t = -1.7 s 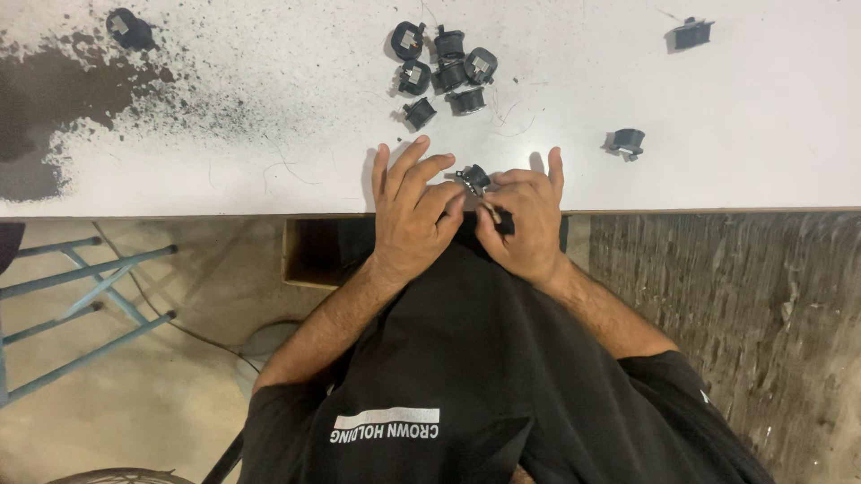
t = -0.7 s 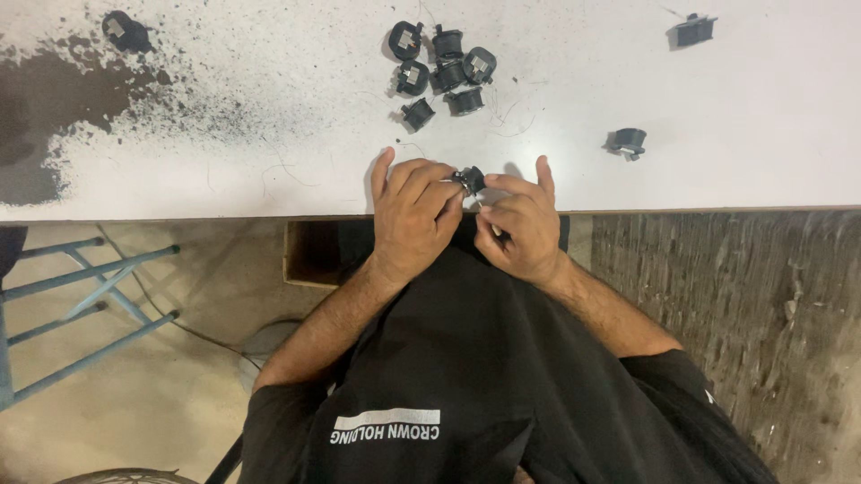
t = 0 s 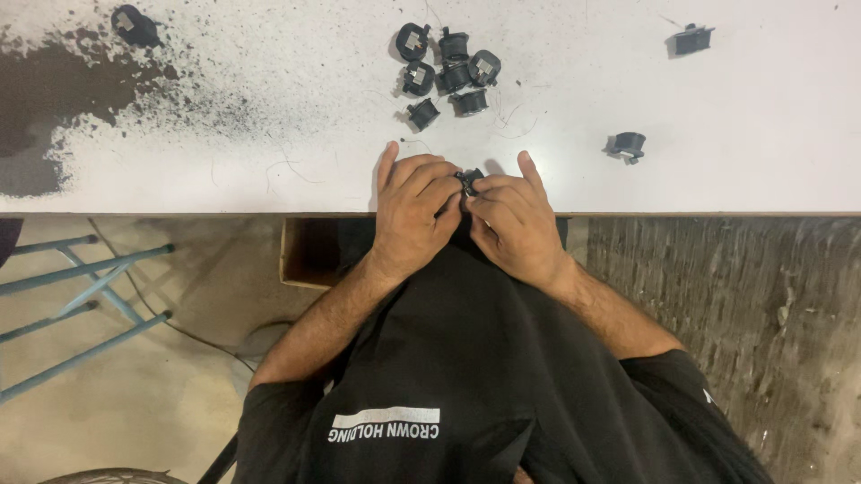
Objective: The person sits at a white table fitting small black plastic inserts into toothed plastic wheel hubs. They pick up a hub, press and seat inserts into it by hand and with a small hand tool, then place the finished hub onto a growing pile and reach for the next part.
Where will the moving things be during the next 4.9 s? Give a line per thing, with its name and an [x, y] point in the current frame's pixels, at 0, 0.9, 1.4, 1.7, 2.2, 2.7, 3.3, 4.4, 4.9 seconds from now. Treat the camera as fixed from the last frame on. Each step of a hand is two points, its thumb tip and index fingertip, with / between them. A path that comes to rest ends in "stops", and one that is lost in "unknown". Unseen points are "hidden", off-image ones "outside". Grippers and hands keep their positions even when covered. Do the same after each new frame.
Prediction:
black plastic bobbin: [471, 180] [469, 175] [473, 184] [475, 186] [478, 187] [475, 183] [474, 185] [479, 187] [531, 143]
small knife with taped handle: [482, 218] [496, 153] [501, 164] [501, 167] [499, 168] [497, 165] [499, 165] [496, 216] [548, 178]
left hand: [457, 196]/[458, 187] [454, 190]/[458, 157] [446, 192]/[441, 174] [469, 206]/[461, 186] [460, 198]/[459, 178] [449, 195]/[450, 192] [453, 189]/[450, 184] [466, 199]/[458, 197] [466, 176]/[454, 164]
right hand: [478, 210]/[475, 208] [476, 193]/[481, 165] [483, 200]/[489, 176] [482, 203]/[489, 178] [474, 206]/[491, 182] [476, 203]/[493, 181] [476, 204]/[491, 183] [486, 212]/[493, 203] [536, 174]/[541, 164]

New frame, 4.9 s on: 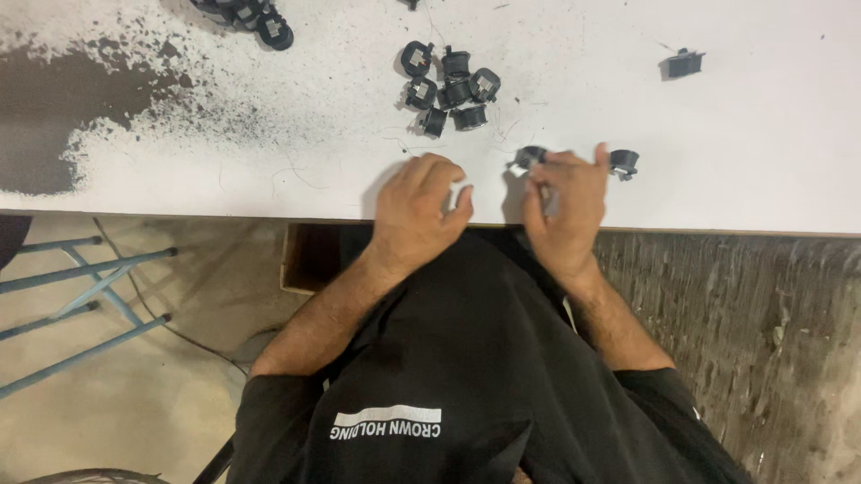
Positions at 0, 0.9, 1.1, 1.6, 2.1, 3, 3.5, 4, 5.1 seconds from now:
black plastic bobbin: [529, 159] [662, 80] stops
black plastic bobbin: [432, 121] [486, 196] [486, 198] [484, 194] stops
small knife with taped handle: [545, 192] [501, 168] [508, 167] [507, 166] [503, 166] [499, 216] [500, 223] stops
left hand: [465, 188]/[454, 177] [459, 204]/[467, 164] [446, 206]/[453, 173] [472, 216]/[468, 180] [466, 216]/[462, 209] [474, 217]/[469, 201] [476, 207]/[470, 199] [477, 213]/[474, 210] [467, 208]/[468, 201]
right hand: [533, 189]/[538, 179] [476, 213]/[485, 178] [478, 217]/[491, 176] [494, 198]/[495, 177] [491, 199]/[492, 178] [496, 220]/[510, 209] [493, 218]/[501, 211] [490, 222]/[496, 215] [490, 220]/[491, 221]

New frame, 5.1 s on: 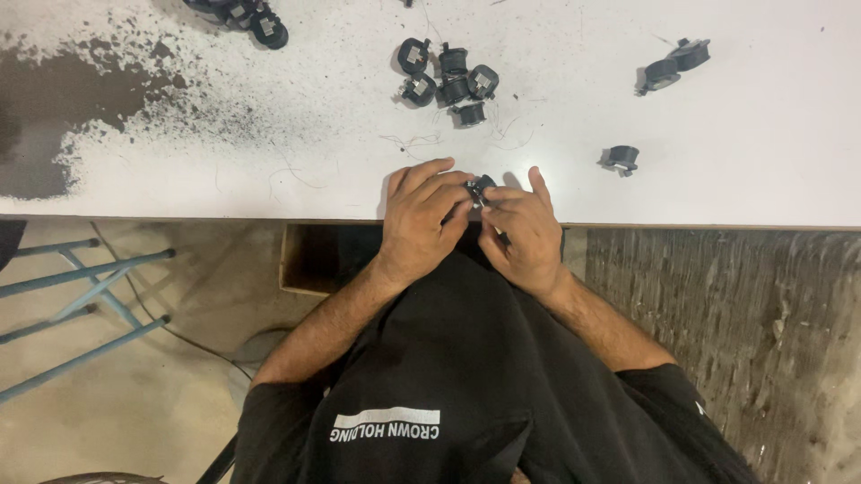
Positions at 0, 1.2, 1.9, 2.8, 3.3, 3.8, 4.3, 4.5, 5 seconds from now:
black plastic bobbin: [482, 188] [485, 193] [482, 198] [483, 196] [483, 195] [628, 103] [650, 93] stops
black plastic bobbin: [468, 114] [468, 114] [468, 114] [468, 114] [468, 114] [472, 114] [427, 173] [429, 192] [458, 181]
small knife with taped handle: [495, 226] [507, 170] [502, 172] [497, 228] [498, 229] [617, 151] [556, 166] [515, 176] [488, 162]
left hand: [465, 206]/[466, 199] [471, 199]/[471, 188] [470, 201]/[465, 192] [465, 209]/[456, 207] [466, 210]/[457, 207] [474, 140]/[467, 97] [434, 184]/[429, 156] [438, 197]/[432, 171] [477, 187]/[456, 166]
right hand: [488, 218]/[490, 218] [482, 211]/[491, 183] [481, 217]/[490, 188] [488, 221]/[493, 213] [488, 222]/[493, 215] [602, 153]/[609, 139] [560, 190]/[545, 181] [525, 200]/[512, 191] [464, 215]/[480, 174]

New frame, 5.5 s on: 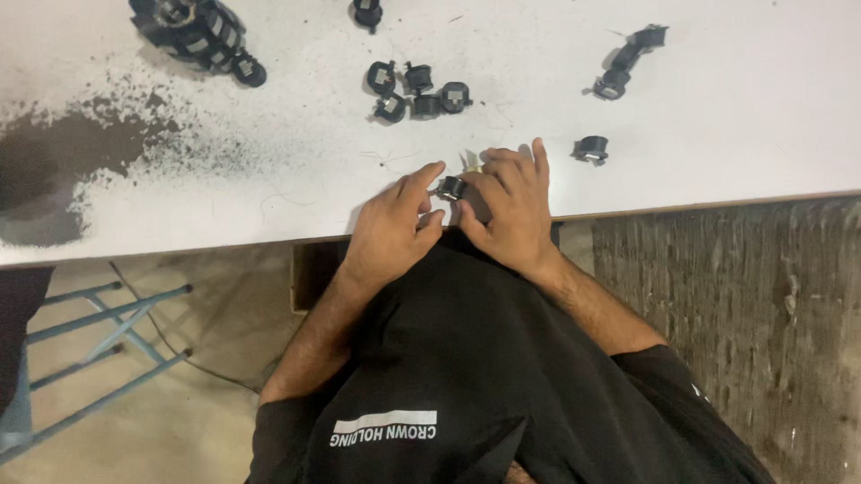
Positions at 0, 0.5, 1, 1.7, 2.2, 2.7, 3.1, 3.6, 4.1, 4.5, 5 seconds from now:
small knife with taped handle: [474, 164] [473, 165] [485, 163] [473, 214] [473, 218] [473, 230] [475, 227] [483, 182] [473, 162] [469, 166] [463, 173]
left hand: [440, 216]/[438, 164] [439, 203]/[441, 190] [442, 206]/[437, 189] [442, 205]/[438, 192] [450, 208]/[449, 199] [440, 202]/[438, 195] [439, 203]/[439, 193] [431, 211]/[421, 203] [433, 196]/[428, 186] [433, 199]/[429, 190] [438, 201]/[435, 193]
right hand: [461, 207]/[464, 179] [456, 205]/[468, 178] [467, 200]/[474, 179] [466, 212]/[469, 203] [465, 213]/[467, 206] [465, 218]/[468, 215] [464, 215]/[464, 214] [479, 207]/[472, 196] [454, 203]/[461, 175] [453, 209]/[459, 183] [450, 214]/[458, 188]

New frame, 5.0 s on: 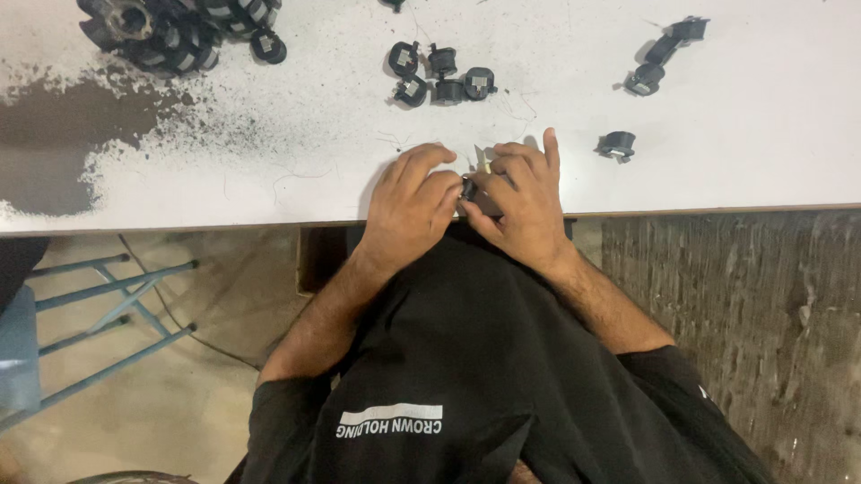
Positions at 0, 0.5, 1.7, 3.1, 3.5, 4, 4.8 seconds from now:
black plastic bobbin: [467, 188] [467, 183] [473, 181] [630, 88] stops
black plastic bobbin: [478, 83] [478, 83] [478, 83] [457, 178] [467, 186] stops
small knife with taped handle: [482, 164] [494, 150] [489, 212] [491, 158] [486, 158] [514, 149] [489, 213]
left hand: [456, 191]/[453, 183] [445, 191]/[438, 185] [457, 191]/[449, 187] [477, 191]/[455, 170] [451, 197]/[464, 172] stops
right hand: [465, 205]/[476, 179] [471, 200]/[484, 170] [479, 207]/[479, 197] [482, 210]/[483, 175] [467, 200]/[482, 172] [483, 201]/[498, 166] [479, 207]/[483, 201]

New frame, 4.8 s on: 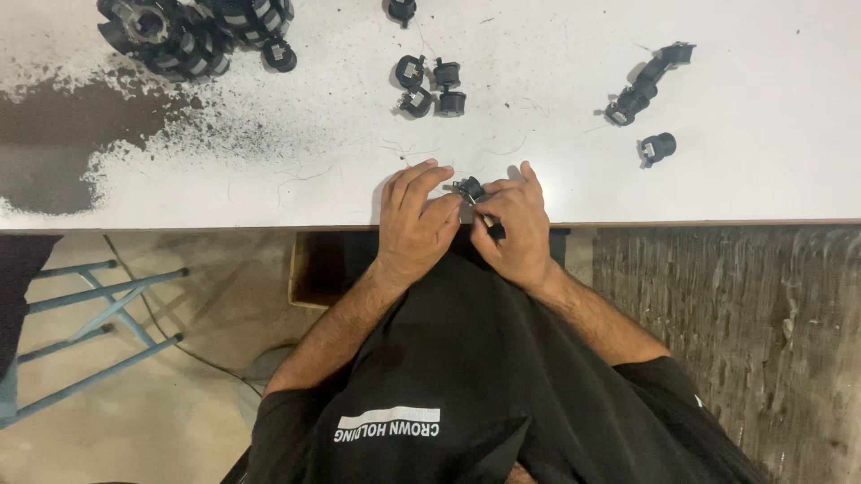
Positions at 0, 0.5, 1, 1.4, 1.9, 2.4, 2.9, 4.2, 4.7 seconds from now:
small knife with taped handle: [488, 222] [487, 222] [483, 230] [490, 232] [484, 227] [501, 166] [491, 174] [485, 219] [488, 226]
left hand: [456, 205]/[455, 199] [457, 204]/[453, 199] [452, 207]/[450, 197] [454, 206]/[452, 198] [453, 205]/[451, 196] [457, 194]/[453, 176] [447, 201]/[447, 197] stops
right hand: [478, 216]/[483, 209] [477, 216]/[482, 210] [474, 222]/[478, 218] [479, 219]/[483, 218] [479, 216]/[476, 214] [479, 212]/[491, 183] [469, 211]/[483, 189] [478, 219]/[485, 205] [477, 219]/[479, 209]

